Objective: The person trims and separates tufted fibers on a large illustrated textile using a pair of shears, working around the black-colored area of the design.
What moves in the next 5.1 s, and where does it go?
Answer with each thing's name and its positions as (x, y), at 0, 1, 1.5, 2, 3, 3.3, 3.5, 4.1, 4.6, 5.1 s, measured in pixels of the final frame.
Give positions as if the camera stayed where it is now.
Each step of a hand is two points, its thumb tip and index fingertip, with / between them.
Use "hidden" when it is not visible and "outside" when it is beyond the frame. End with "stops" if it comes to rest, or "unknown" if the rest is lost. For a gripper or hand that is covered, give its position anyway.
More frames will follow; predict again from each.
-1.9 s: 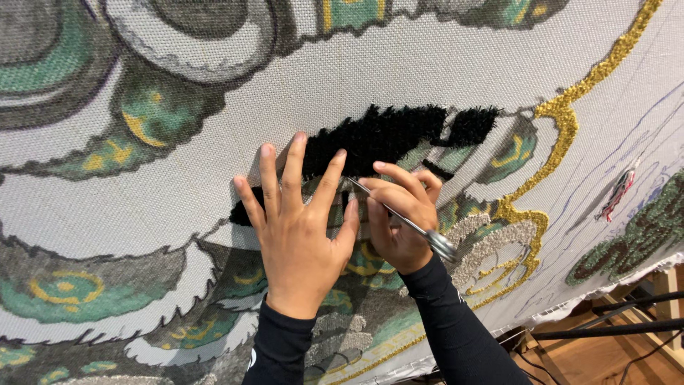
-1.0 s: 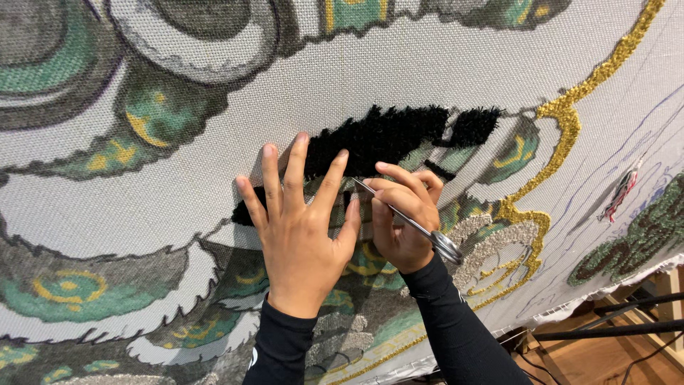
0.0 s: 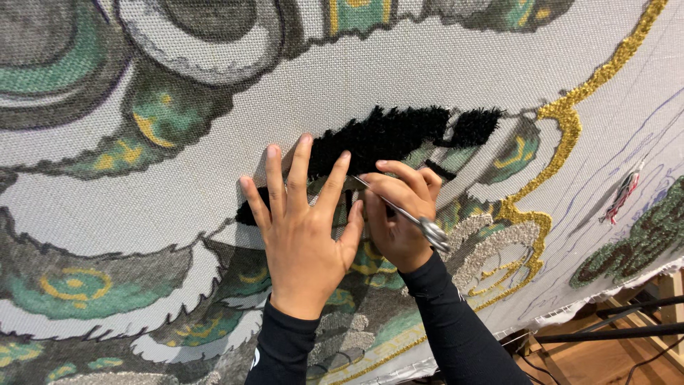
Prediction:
silver metal scissors: (405, 214) (414, 218) (407, 216) (413, 222) (457, 217) (429, 214) (425, 214) (425, 212) (433, 211) (430, 215)
left hand: (359, 203)/(347, 156) (358, 203)/(349, 158) (361, 206)/(348, 157) (359, 203)/(349, 158) (364, 191)/(361, 164) (367, 185)/(361, 159) (363, 187)/(359, 158) stops
right hand: (370, 188)/(372, 186) (378, 192)/(383, 192) (369, 189)/(371, 186) (375, 193)/(381, 190) (418, 202)/(420, 191) (397, 201)/(398, 187) (391, 202)/(394, 186) (388, 195)/(386, 185) (397, 190)/(395, 180) (395, 198)/(397, 188)

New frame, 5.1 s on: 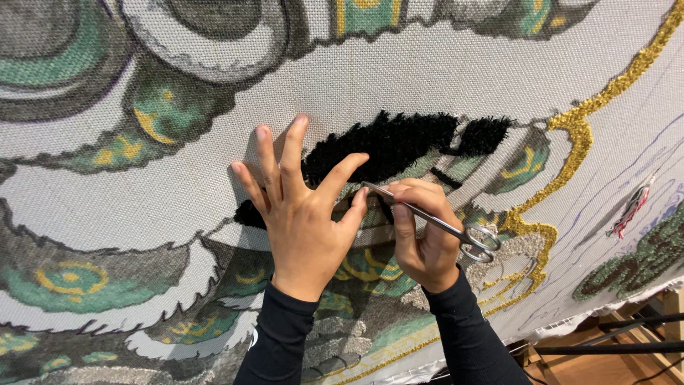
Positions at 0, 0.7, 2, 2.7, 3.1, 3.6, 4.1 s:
silver metal scissors: (434, 220) (431, 220) (433, 220) (437, 221) (449, 224) (453, 223) (458, 221)
left hand: (363, 192)/(363, 159) (363, 192)/(363, 160) (364, 196)/(364, 161) (365, 197)/(368, 163) (361, 196)/(351, 204) (355, 192)/(351, 202) (363, 204)/(358, 215)
right hand: (399, 202)/(400, 191) (396, 199)/(394, 192) (396, 202)/(396, 194) (400, 204)/(399, 195) (416, 211)/(413, 203) (420, 212)/(419, 200) (424, 208)/(423, 198)

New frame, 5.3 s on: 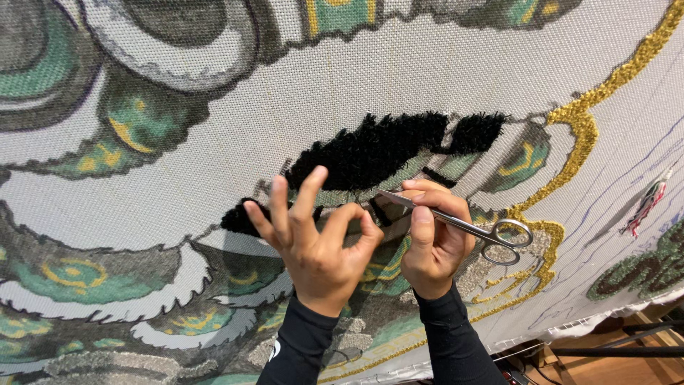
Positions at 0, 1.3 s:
left hand: (365, 212)/(357, 222) (355, 199)/(343, 207)

